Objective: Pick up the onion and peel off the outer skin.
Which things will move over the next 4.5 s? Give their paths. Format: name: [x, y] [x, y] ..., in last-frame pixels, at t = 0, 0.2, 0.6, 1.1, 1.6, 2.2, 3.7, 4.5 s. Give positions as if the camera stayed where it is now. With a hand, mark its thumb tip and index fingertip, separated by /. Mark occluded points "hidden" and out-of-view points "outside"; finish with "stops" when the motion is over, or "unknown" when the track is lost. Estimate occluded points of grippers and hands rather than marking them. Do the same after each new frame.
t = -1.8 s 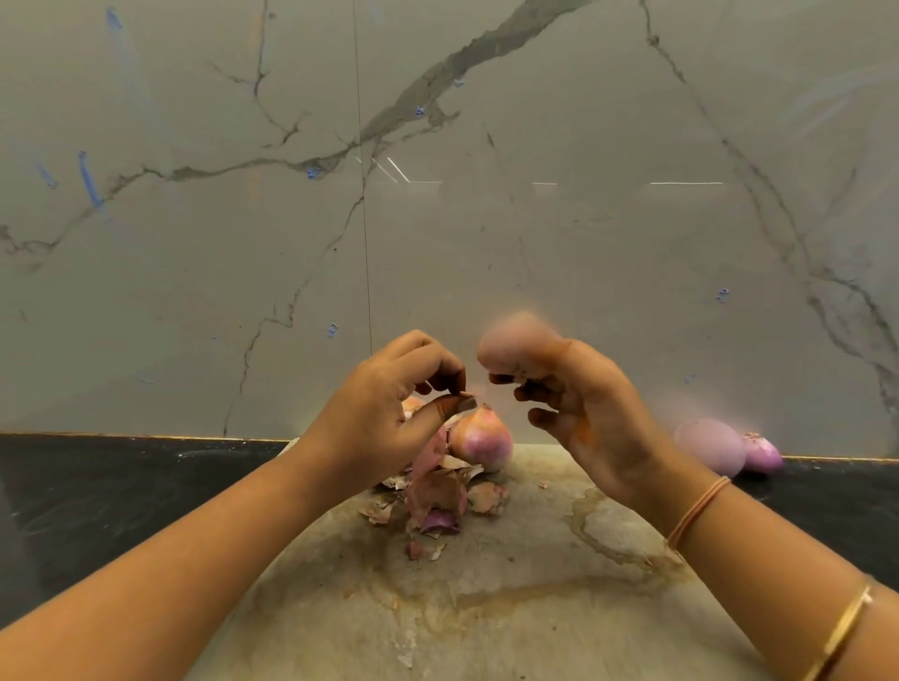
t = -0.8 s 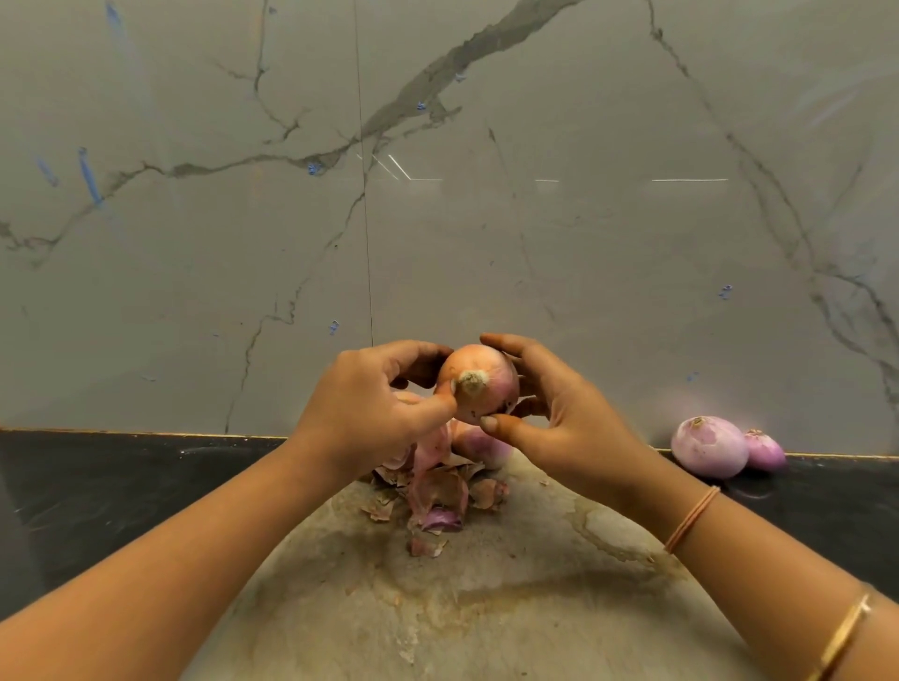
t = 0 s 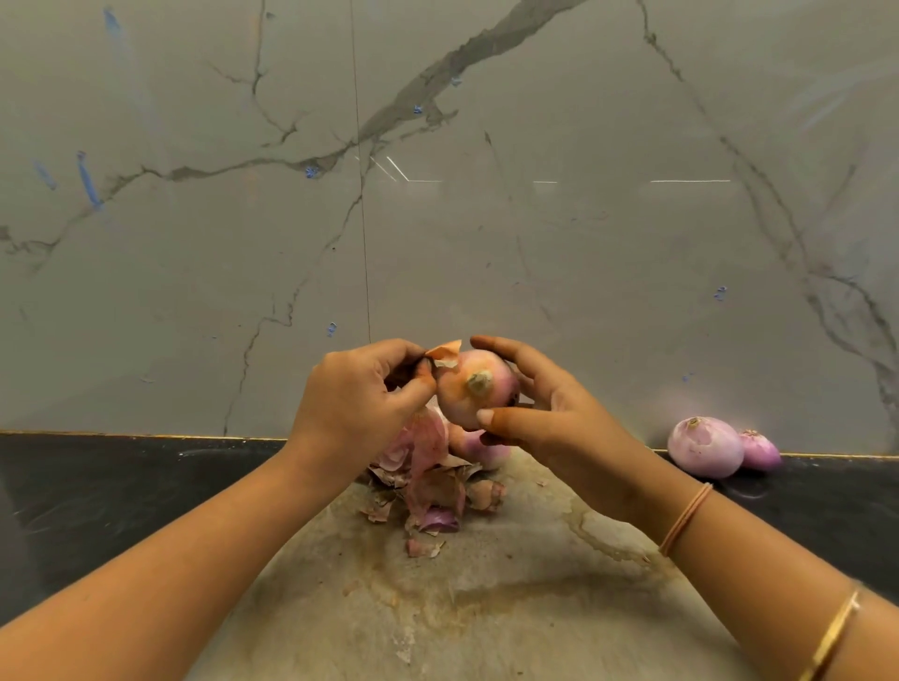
red onion: [478, 388] [500, 373] [509, 365] [480, 376] [480, 380] [477, 379] [473, 388] [510, 364]
left hand: [429, 366]/[438, 361] [429, 358]/[429, 366] [403, 355]/[433, 329] [464, 387]/[465, 338] [464, 384]/[468, 350] [440, 361]/[453, 353] [429, 362]/[442, 379] [403, 351]/[419, 317]
right hand: [470, 421]/[463, 342] [479, 392]/[491, 334] [492, 388]/[504, 329] [468, 418]/[475, 352] [471, 424]/[471, 355] [482, 399]/[483, 355] [458, 429]/[462, 335] [481, 383]/[517, 333]

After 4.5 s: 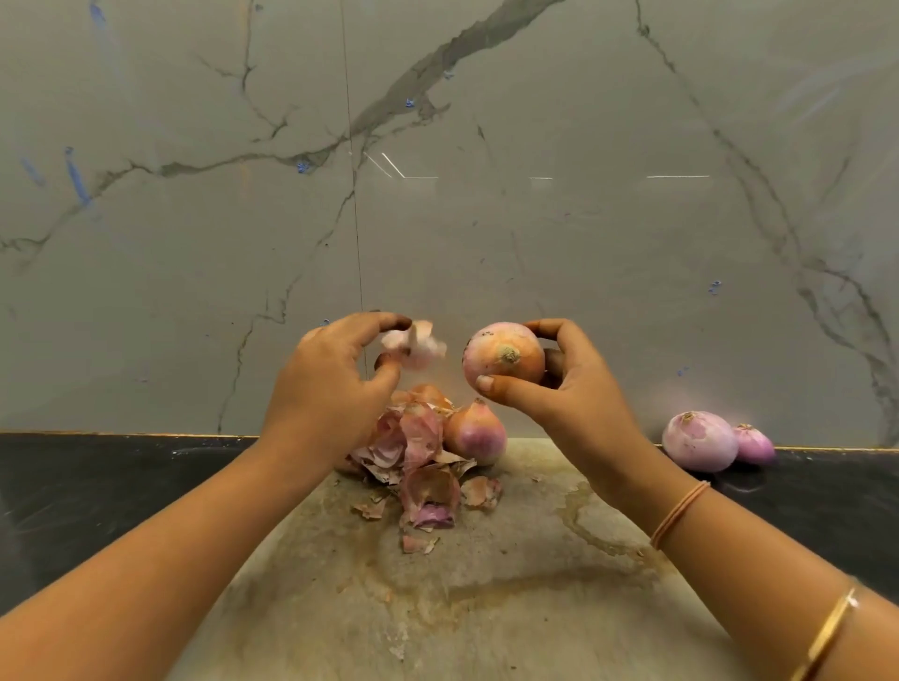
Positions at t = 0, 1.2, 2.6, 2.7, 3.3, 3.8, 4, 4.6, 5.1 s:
red onion: [504, 359] [485, 367] [488, 367] [490, 373] [490, 390] [491, 393] [490, 388] [494, 373] [491, 374]
left hand: [397, 347]/[412, 313] [452, 359]/[459, 351] [432, 372]/[446, 330] [469, 404]/[476, 351] [488, 428]/[486, 366] [490, 432]/[494, 389] [490, 428]/[483, 372] [479, 408]/[459, 364] [467, 383]/[459, 379]
right hand: [475, 379]/[511, 329] [441, 382]/[481, 332] [483, 384]/[474, 332] [492, 384]/[473, 340] [504, 390]/[457, 356] [502, 389]/[460, 354] [503, 387]/[459, 351] [483, 389]/[478, 326] [459, 402]/[484, 329]

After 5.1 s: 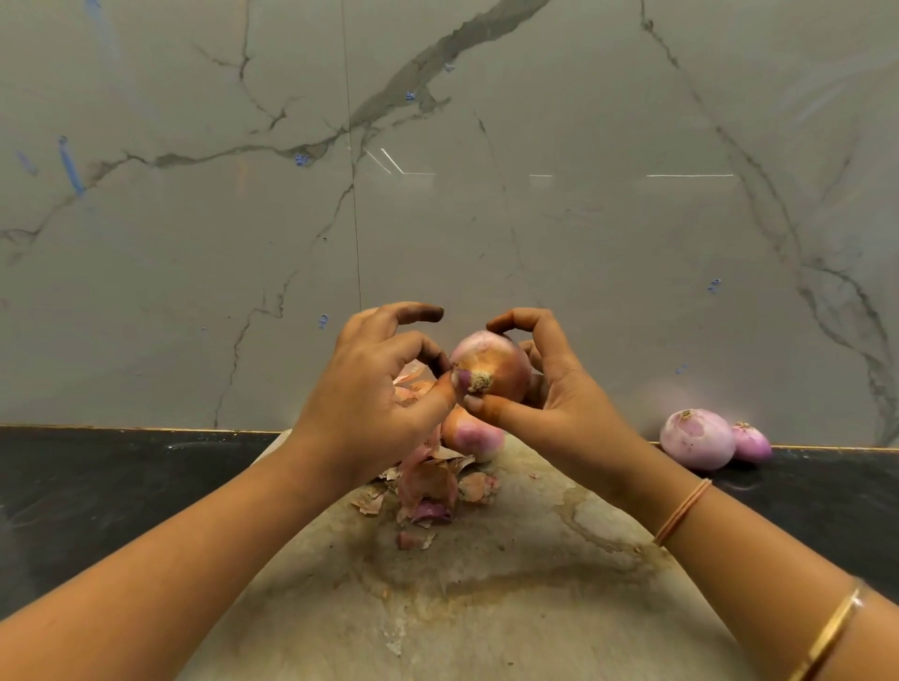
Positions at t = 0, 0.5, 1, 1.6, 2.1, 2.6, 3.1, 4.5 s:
red onion: [490, 369] [482, 355] [471, 382] [471, 401] [467, 400] [470, 396] [480, 385] [488, 393]
left hand: [466, 379]/[458, 375] [401, 362]/[402, 359] [465, 395]/[465, 336] [461, 406]/[463, 384] [432, 378]/[433, 395] [453, 398]/[452, 382] [461, 379]/[466, 347] [459, 414]/[482, 368]
right hand: [458, 398]/[483, 324] [481, 381]/[471, 306] [457, 407]/[458, 337] [460, 414]/[446, 358] [454, 411]/[444, 356] [455, 412]/[453, 354] [462, 396]/[469, 344] [492, 383]/[469, 349]

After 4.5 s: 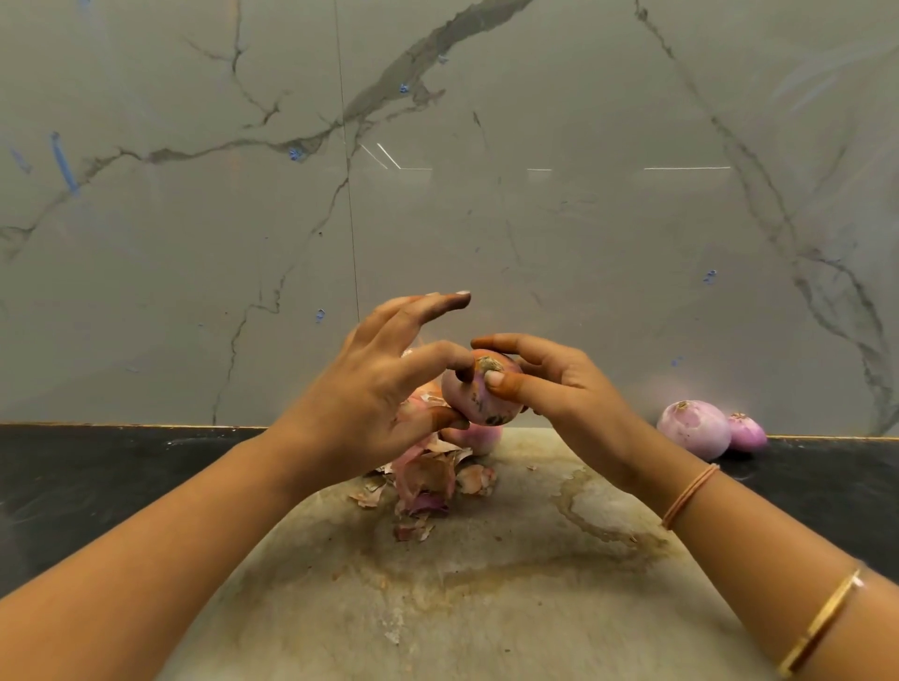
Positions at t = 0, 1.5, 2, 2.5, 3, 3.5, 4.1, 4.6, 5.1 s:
red onion: [485, 386] [493, 387] [518, 356] [493, 391] [497, 400] [501, 405] [526, 362] [496, 381] [483, 391]
left hand: [456, 407]/[478, 361] [459, 392]/[471, 382] [443, 409]/[453, 404] [464, 413]/[485, 366] [481, 427]/[492, 394] [469, 405]/[489, 384] [457, 418]/[471, 414] [464, 402]/[467, 356] [461, 393]/[468, 377]
right hand: [488, 376]/[465, 343] [492, 365]/[475, 347] [530, 338]/[505, 343] [508, 377]/[463, 362] [507, 377]/[458, 368] [504, 382]/[461, 377] [544, 345]/[496, 353] [510, 377]/[481, 338] [467, 401]/[472, 356]

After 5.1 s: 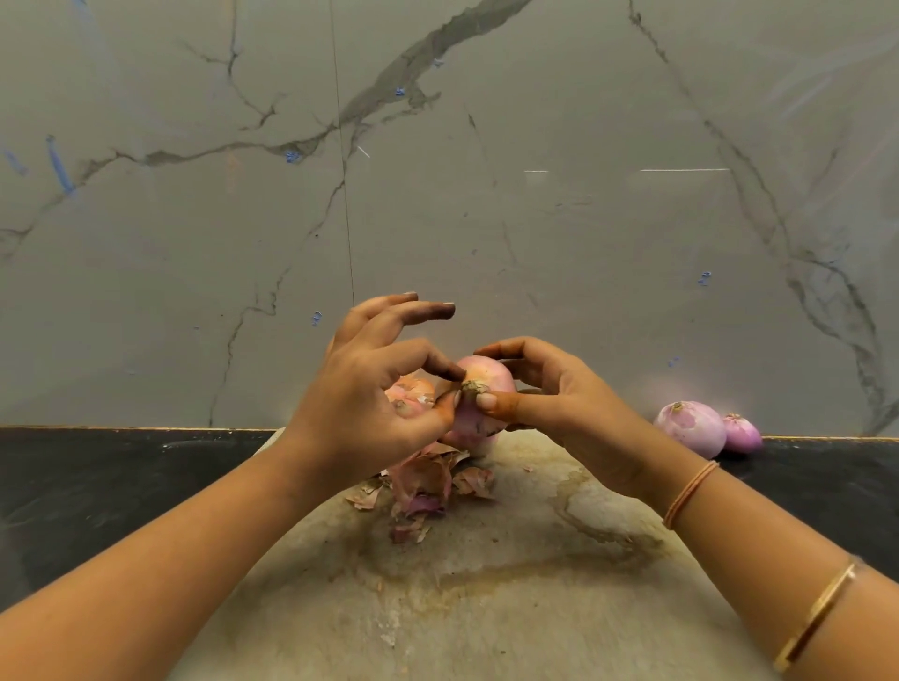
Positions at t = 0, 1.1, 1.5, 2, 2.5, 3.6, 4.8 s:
red onion: [479, 393] [473, 399] [493, 388] [492, 402] [498, 392] [490, 373] [501, 390]
left hand: [457, 395]/[464, 379] [411, 352]/[415, 345] [472, 412]/[483, 364] [479, 424]/[490, 393] [474, 413]/[484, 395] [428, 366]/[429, 372] [471, 413]/[487, 377]
right hand: [463, 403]/[468, 358] [471, 404]/[457, 361] [506, 381]/[470, 355] [507, 382]/[460, 370] [513, 374]/[466, 361] [469, 402]/[483, 336] [520, 391]/[467, 364]

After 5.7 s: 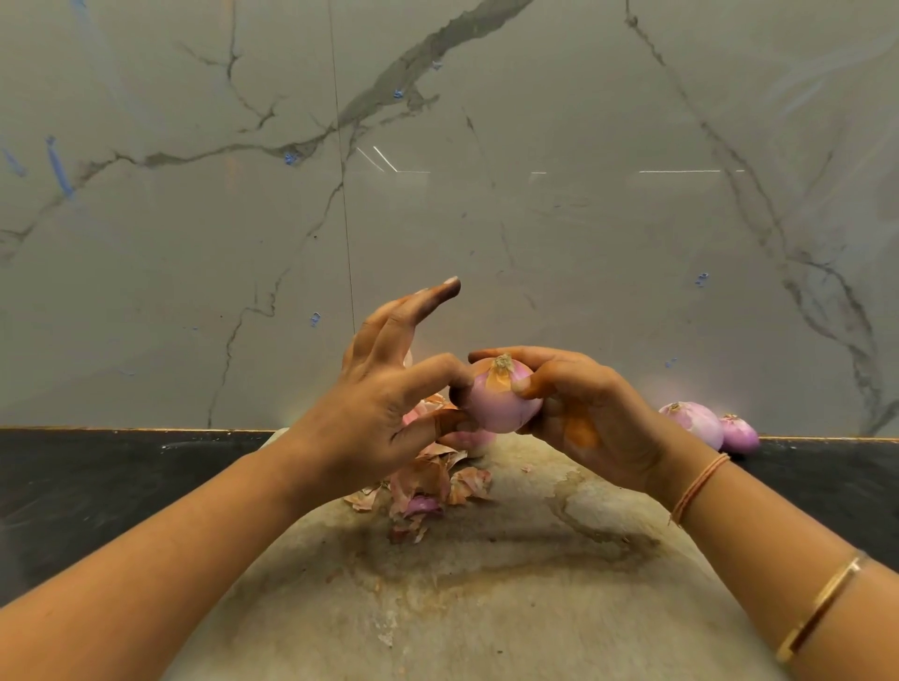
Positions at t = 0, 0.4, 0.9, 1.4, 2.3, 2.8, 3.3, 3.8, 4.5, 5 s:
red onion: [499, 393] [495, 388] [512, 348] [485, 377] [487, 393] [485, 392] [479, 391] stops
left hand: [472, 419]/[481, 399] [459, 401]/[470, 392] [449, 410]/[462, 400] [469, 403]/[473, 348] [454, 377]/[455, 372] [450, 373]/[458, 370] [444, 370]/[430, 373] [395, 362]/[405, 356] [458, 383]/[466, 372] [457, 386]/[464, 379]
right hand: [519, 392]/[463, 368] [486, 415]/[459, 350] [526, 338]/[491, 343] [503, 376]/[471, 356] [498, 365]/[453, 390] [497, 362]/[449, 389] [482, 377]/[457, 378] [468, 422]/[472, 341] [459, 434]/[461, 344] [464, 438]/[460, 349]

